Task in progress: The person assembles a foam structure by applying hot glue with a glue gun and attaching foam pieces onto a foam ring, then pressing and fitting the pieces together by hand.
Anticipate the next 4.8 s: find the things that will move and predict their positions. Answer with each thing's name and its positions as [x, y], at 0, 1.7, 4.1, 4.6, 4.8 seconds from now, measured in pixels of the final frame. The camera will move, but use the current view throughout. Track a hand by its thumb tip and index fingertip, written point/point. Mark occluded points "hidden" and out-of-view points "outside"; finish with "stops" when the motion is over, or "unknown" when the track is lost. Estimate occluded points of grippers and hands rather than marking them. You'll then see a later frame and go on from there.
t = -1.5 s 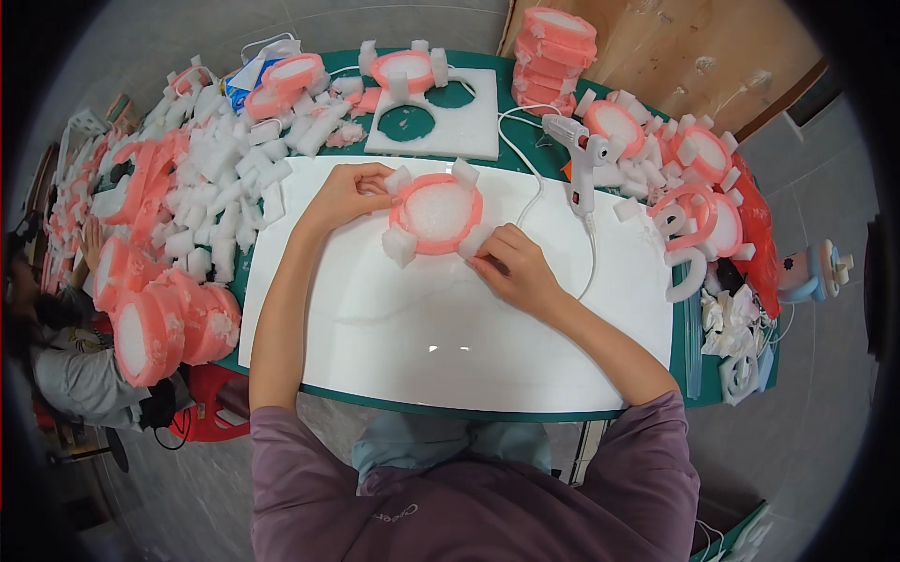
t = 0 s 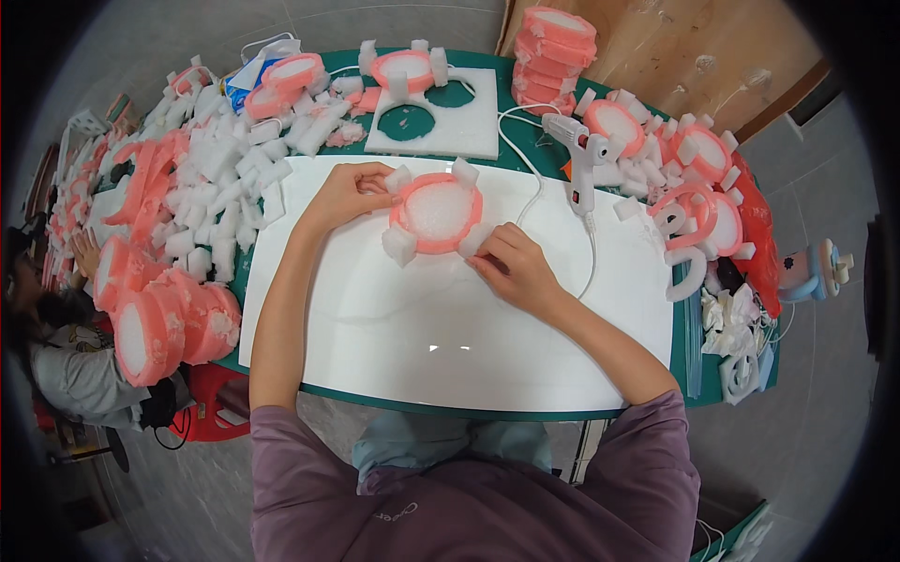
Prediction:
left hand: [396, 202]/[397, 183] [393, 205]/[397, 180] [395, 202]/[397, 183] [396, 197]/[397, 183] [389, 183]/[395, 180]

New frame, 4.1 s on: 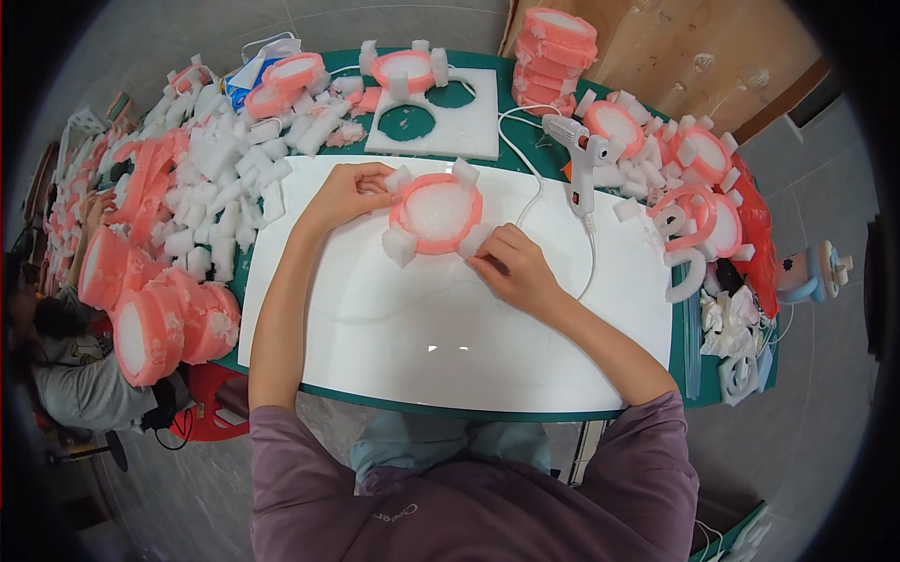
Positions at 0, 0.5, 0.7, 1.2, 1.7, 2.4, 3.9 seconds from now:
left hand: [395, 202]/[397, 183] [396, 197]/[398, 183] [389, 183]/[395, 180] [388, 173]/[395, 179] [390, 178]/[394, 180] [391, 188]/[394, 184] [372, 152]/[371, 169]

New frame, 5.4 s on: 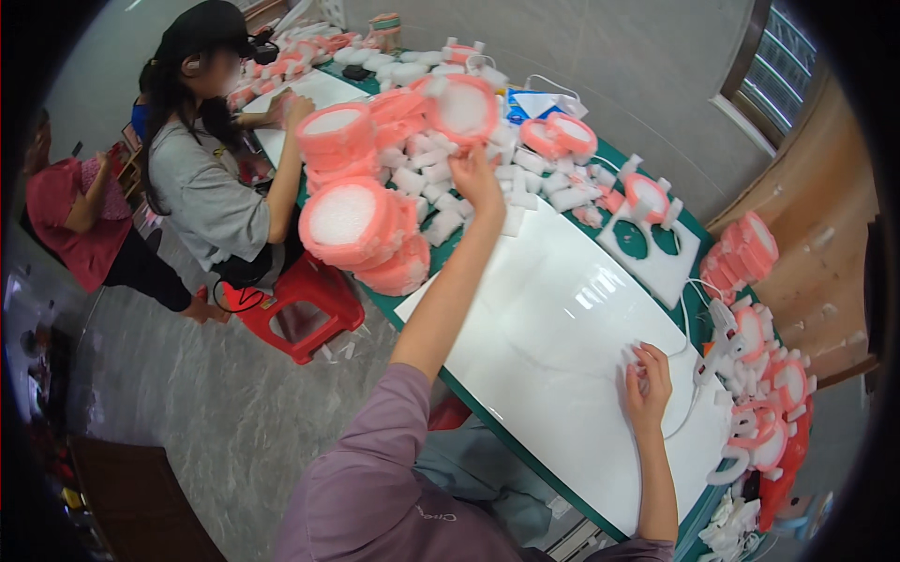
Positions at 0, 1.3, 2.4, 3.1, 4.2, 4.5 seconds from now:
pink foam ring with white foam blocks: [461, 108] [442, 127] stops
pink foam ring with white center: [345, 219] [352, 218] [635, 277] [630, 291] [627, 328] [629, 307]
white hot glue gun: [723, 334] [723, 334] [723, 334] [723, 334] [723, 339] [739, 351]
left hand: [475, 142]/[471, 144] [381, 251]/[306, 217] [620, 302]/[626, 288] [614, 302]/[635, 252] [614, 336]/[648, 316] [620, 316]/[640, 282]
right hand: [632, 368]/[637, 351] [627, 366]/[628, 357] [638, 368]/[643, 357] [701, 366]/[732, 368] [700, 365]/[711, 359] [710, 371]/[718, 365]

